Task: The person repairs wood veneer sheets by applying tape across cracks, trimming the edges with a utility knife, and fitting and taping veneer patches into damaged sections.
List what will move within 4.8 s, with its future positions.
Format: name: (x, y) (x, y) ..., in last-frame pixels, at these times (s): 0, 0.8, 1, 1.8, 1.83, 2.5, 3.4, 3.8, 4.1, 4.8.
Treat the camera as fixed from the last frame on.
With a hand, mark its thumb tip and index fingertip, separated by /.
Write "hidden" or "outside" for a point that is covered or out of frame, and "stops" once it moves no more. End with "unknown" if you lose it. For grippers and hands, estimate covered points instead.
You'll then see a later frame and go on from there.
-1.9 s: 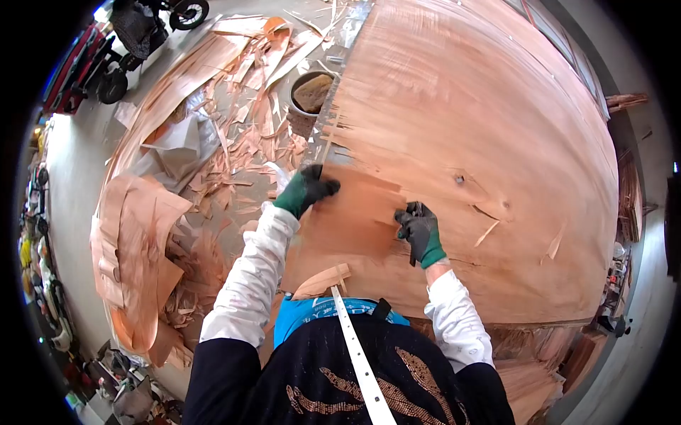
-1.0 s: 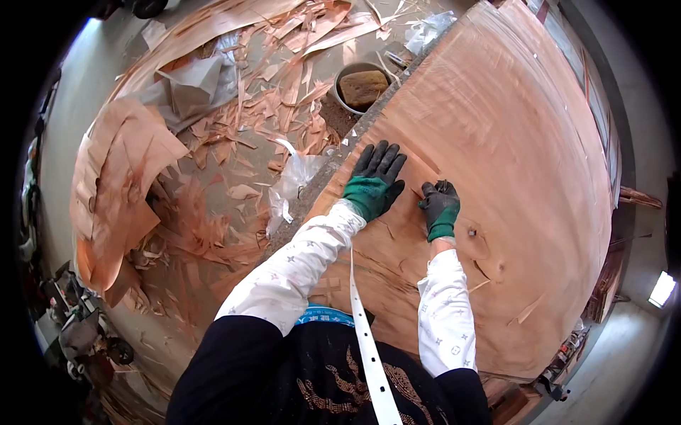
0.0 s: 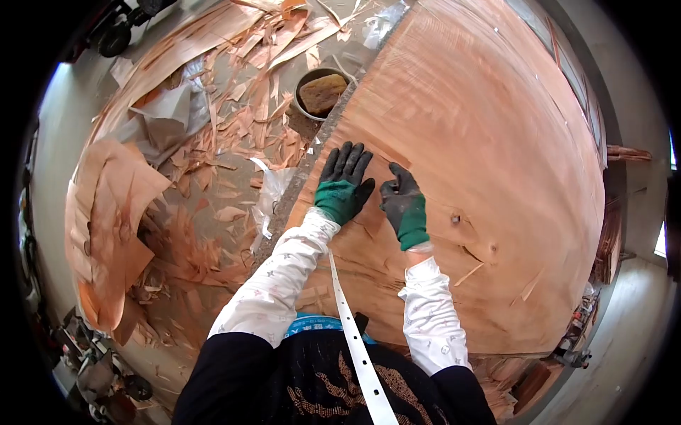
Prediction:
rectangular veneer patch: (367, 207) (357, 189) (352, 180) (360, 182) (362, 183) (364, 185) (365, 172) (367, 167) (370, 170) (363, 180)
utility knife: (392, 187) (411, 185) hidden hidden hidden (449, 189) (338, 200) (310, 192) (356, 190) (451, 190)
left hand: (369, 182)/(369, 154) (335, 177)/(351, 136) (335, 177)/(351, 134) (335, 176)/(353, 135) (335, 176)/(353, 135) (333, 176)/(353, 135) (318, 182)/(351, 137) (316, 174)/(352, 138) (316, 173)/(352, 138) (315, 183)/(354, 138)
right hand: (389, 185)/(394, 167) (396, 160)/(395, 146) (375, 141)/(372, 128) (396, 172)/(392, 164) (400, 177)/(396, 169) (421, 185)/(413, 180) (348, 209)/(337, 197) (322, 202)/(311, 193) (316, 202)/(310, 197) (411, 198)/(404, 189)

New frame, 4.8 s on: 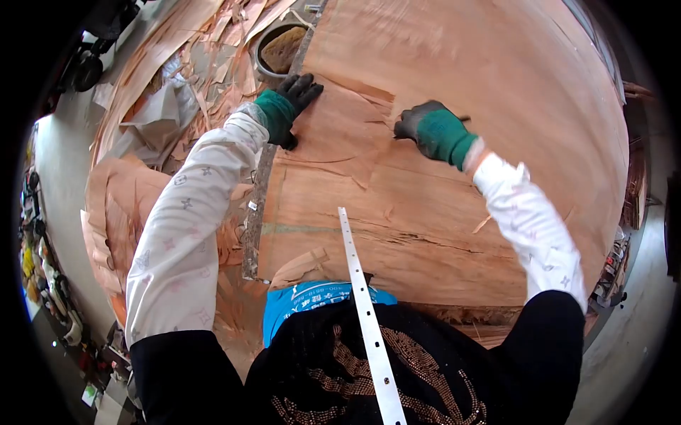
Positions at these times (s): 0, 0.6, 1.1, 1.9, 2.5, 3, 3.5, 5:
rectangular veneer patch: (340, 127) (340, 123) (341, 120) (337, 124) (332, 128) (328, 132) (322, 126) (328, 127)
utility knife: (447, 121) (385, 128) (409, 108) (440, 83) (314, 65) (320, 76) (326, 89) (374, 112)
white perforated tape strip: (369, 324) (369, 324) (369, 324) (369, 324) (369, 324) (369, 324) (369, 324) (289, 187)
narrow veneer offcut: hidden (354, 87) (364, 76) (411, 47) (443, 31) stops
right hand: (400, 138)/(390, 128) (384, 141)/(382, 134) (394, 83)/(392, 74) (399, 64)/(398, 60) (328, 71)/(322, 62) (324, 77)/(318, 72) (336, 103)/(331, 89) (326, 106)/(318, 80)

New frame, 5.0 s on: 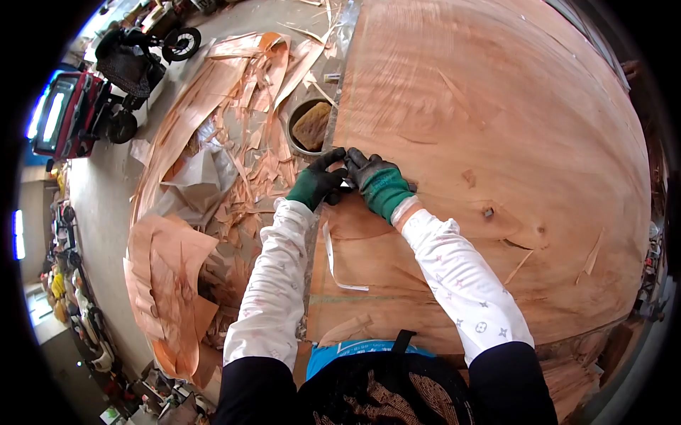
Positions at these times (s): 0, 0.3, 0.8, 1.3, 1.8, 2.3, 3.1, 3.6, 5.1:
utility knife: (402, 186) (398, 184) (484, 208) (448, 240) (403, 218) (339, 263) (423, 273) (443, 268) (425, 267)
white perforated tape strip: (332, 260) (299, 219) (227, 263) (389, 218) (263, 282) (332, 236) (400, 223) (377, 229) (368, 263)
left hand: (343, 172)/(341, 156) (284, 176)/(281, 174) (310, 243)/(314, 229) (402, 213)/(397, 194) (253, 248)/(255, 243) (324, 254)/(322, 241) (394, 246)/(396, 232) (364, 245)/(360, 243) (354, 327)/(370, 306)
right hand: (359, 185)/(349, 160) (348, 180)/(349, 160) (445, 175)/(441, 171) (410, 216)/(410, 197) (409, 216)/(404, 195) (344, 256)/(336, 241) (422, 270)/(425, 251) (406, 244)/(405, 226) (381, 256)/(382, 242)

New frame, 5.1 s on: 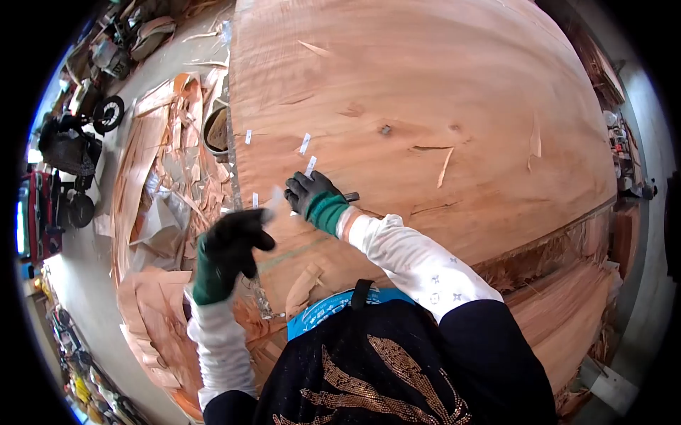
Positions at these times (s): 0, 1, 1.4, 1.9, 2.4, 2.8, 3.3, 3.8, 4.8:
utility knife: (343, 199) (379, 223) (379, 217) (441, 294) hidden hidden hidden hidden (299, 368)
white perforated tape strip: (272, 202) (433, 411) (462, 392) (502, 364) (510, 347) (453, 352) stops
long tapered veneer strip: hidden hidden (311, 324) (311, 324) (311, 324) (311, 324) (312, 320) (318, 327) (241, 423)
left hand: (248, 237)/(258, 217) outside outside outside outside (326, 345)/(321, 340) (318, 306)/(313, 301) (319, 325)/(316, 323) outside
right hand: (298, 203)/(293, 190) (379, 234)/(378, 208) (380, 220)/(380, 214) (443, 295)/(439, 290) (372, 328)/(355, 318) (277, 279)/(264, 264) (276, 274)/(264, 252) (291, 274)/(273, 264) (302, 383)/(285, 365)

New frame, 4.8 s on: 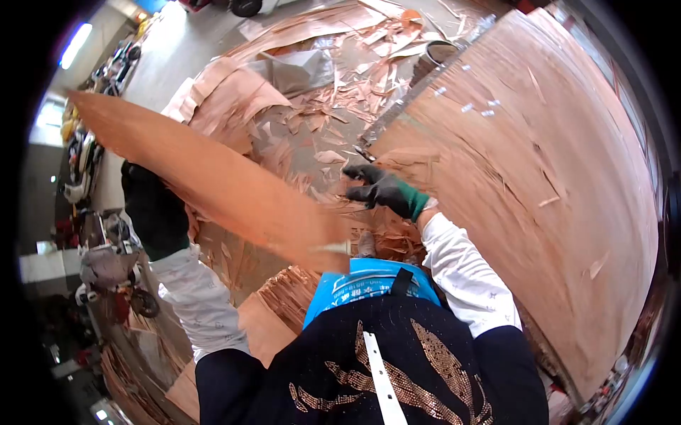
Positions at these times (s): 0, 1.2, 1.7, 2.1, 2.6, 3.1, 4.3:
utility knife: (362, 183) hidden (572, 228) (577, 233) (609, 204) (565, 230) (608, 222)
long tapered veneer strip: (213, 181) (500, 141) (520, 200) (529, 207) (577, 154) (548, 168) (628, 174)
left hand: (145, 173)/(147, 153) (467, 38)/(475, 16) (492, 159)/(482, 153) (523, 168)/(518, 161) (557, 112)/(559, 113) (527, 131)/(535, 133) (628, 152)/(626, 152)
right hand: (349, 194)/(347, 174) (547, 253)/(545, 243) (573, 235)/(571, 231) (577, 239)/(576, 237) (608, 205)/(607, 207) (568, 240)/(572, 222) (608, 232)/(611, 220)

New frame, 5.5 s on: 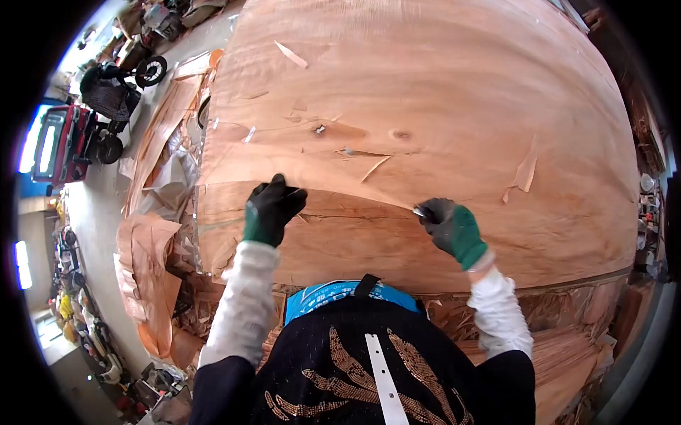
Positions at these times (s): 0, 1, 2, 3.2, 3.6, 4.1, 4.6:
utility knife: (419, 212) (447, 158) (465, 159) (451, 166) (447, 165) (441, 165) hidden
long tapered veneer strip: (314, 175) (362, 154) (375, 119) (378, 133) (374, 115) (372, 132) (349, 129)
left hand: (286, 177)/(290, 180) (299, 130)/(305, 123) (305, 118)/(313, 111) (296, 128)/(306, 123) (287, 106)/(297, 100) (285, 134)/(296, 126) (255, 135)/(273, 127)
right hand: (423, 214)/(425, 206) (454, 161)/(450, 154) (467, 155)/(465, 146) (459, 168)/(452, 153) (466, 146)/(458, 129) (448, 167)/(444, 147) (468, 154)/(463, 141)

